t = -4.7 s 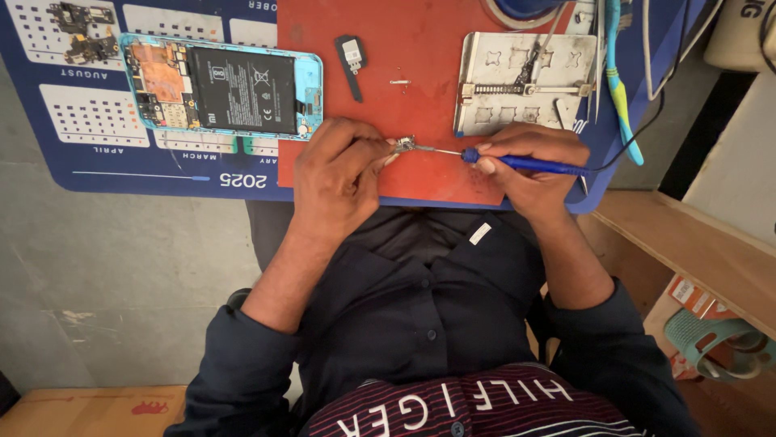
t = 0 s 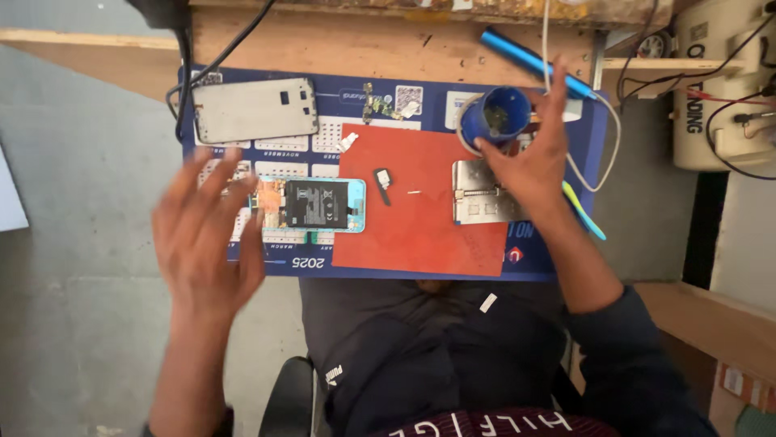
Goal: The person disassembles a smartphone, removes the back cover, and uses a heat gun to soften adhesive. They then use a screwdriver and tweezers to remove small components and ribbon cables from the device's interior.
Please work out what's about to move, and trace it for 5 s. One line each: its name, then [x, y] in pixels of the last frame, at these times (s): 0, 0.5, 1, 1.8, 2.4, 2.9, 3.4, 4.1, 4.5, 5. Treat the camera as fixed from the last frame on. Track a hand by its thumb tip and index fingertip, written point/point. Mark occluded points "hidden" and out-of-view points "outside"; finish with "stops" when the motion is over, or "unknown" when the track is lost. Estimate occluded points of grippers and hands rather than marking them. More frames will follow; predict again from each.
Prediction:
blue cup: [497, 118] hidden hidden outside hidden hidden hidden hidden hidden hidden
metal circuit board holder: [487, 192] [487, 192] [487, 192] [487, 192] [487, 192] [492, 185] [485, 180] [486, 120] stops
phone screen with orange ribbon cable: hidden hidden hidden hidden hidden [230, 260] [230, 260] [230, 260] [283, 245] [420, 258]
left hand: [245, 203]/[245, 172] [289, 294]/[289, 273] [300, 297]/[302, 279] [314, 289]/[318, 270] unknown

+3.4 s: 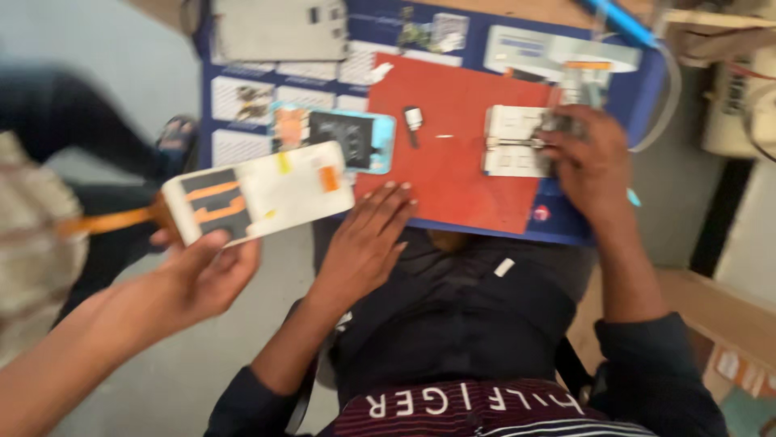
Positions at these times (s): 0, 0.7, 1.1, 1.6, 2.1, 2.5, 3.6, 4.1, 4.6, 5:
metal circuit board holder: [530, 141] [550, 70] stops
phone screen with orange ribbon cable: [257, 194] [257, 194] [318, 182] [466, 212] [442, 193] [426, 204] [454, 190] [455, 179] [455, 186] [467, 189]
left hand: [396, 246]/[405, 201] [401, 254]/[405, 206] [381, 231]/[376, 200] [383, 222]/[452, 220] [456, 233]/[452, 173] [436, 219]/[401, 178] [428, 210]/[413, 168] [462, 200]/[460, 161] [461, 178]/[456, 147] [474, 223]/[472, 161]
right hand: [536, 154]/[543, 137] [422, 153]/[418, 112] [376, 185]/[373, 168] [505, 184]/[508, 165] [549, 201]/[556, 143] [470, 254]/[472, 226] [589, 131]/[595, 116] unknown

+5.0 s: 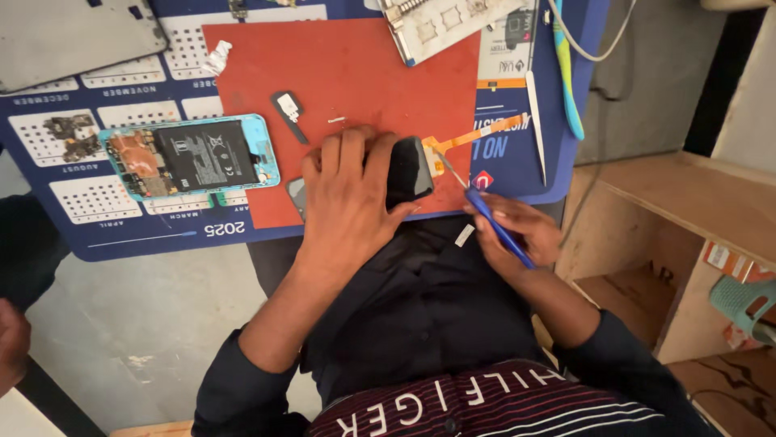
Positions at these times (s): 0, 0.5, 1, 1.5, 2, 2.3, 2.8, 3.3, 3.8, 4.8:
blue soldering iron: [487, 216] [475, 211] [470, 212] stops
phone screen with orange ribbon cable: [390, 174] [391, 172] [391, 170] [392, 169] [397, 167] [398, 167] [403, 166] [405, 167] stops
left hand: [411, 209]/[389, 138] [412, 203]/[394, 139] [412, 202]/[396, 139] [413, 200]/[396, 138] [411, 200]/[403, 134] [411, 201]/[407, 133] [419, 196]/[412, 134] [420, 198]/[413, 134] [420, 195]/[413, 134] [424, 189]/[405, 135]
right hand: [478, 211]/[499, 208] [463, 205]/[480, 206] [460, 208]/[468, 210] [461, 209]/[471, 216] [461, 211]/[465, 212] [461, 208]/[468, 213] [459, 211]/[465, 213] [459, 209]/[474, 220] [457, 210]/[469, 217] [456, 214]/[465, 217]

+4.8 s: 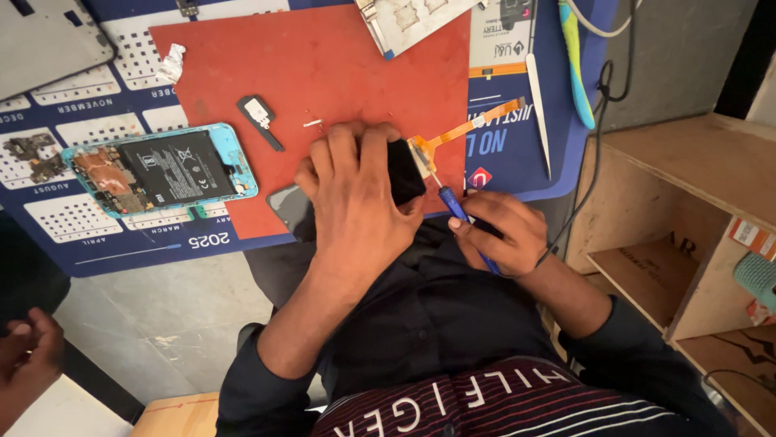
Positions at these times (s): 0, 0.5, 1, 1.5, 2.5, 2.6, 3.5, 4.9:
phone screen with orange ribbon cable: [394, 174] [375, 181] stops
metal tweezers: [538, 113] [538, 113] [479, 112] [399, 112] [365, 122] [366, 116] [350, 92] [348, 87]
left hand: [416, 192]/[390, 137] [442, 156]/[451, 98] unknown

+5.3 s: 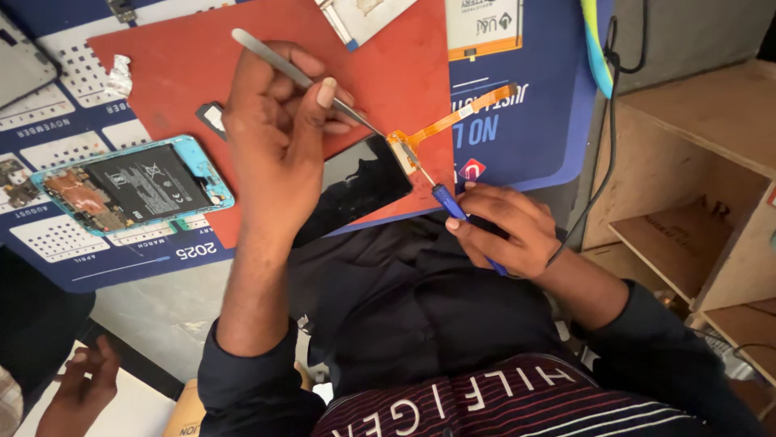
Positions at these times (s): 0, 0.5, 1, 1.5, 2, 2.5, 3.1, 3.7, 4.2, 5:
metal tweezers: [308, 83] [312, 76] [321, 71] [317, 71] [315, 70] [317, 73] [321, 78] [324, 84] [322, 83] [332, 77]
left hand: [327, 81]/[316, 73] [330, 75]/[316, 63] [337, 71]/[324, 60] [338, 65]/[317, 48] [329, 70]/[301, 44] [333, 69]/[306, 47] [337, 73]/[308, 51] [341, 82]/[311, 52] [343, 77]/[311, 57] [348, 72]/[317, 45]

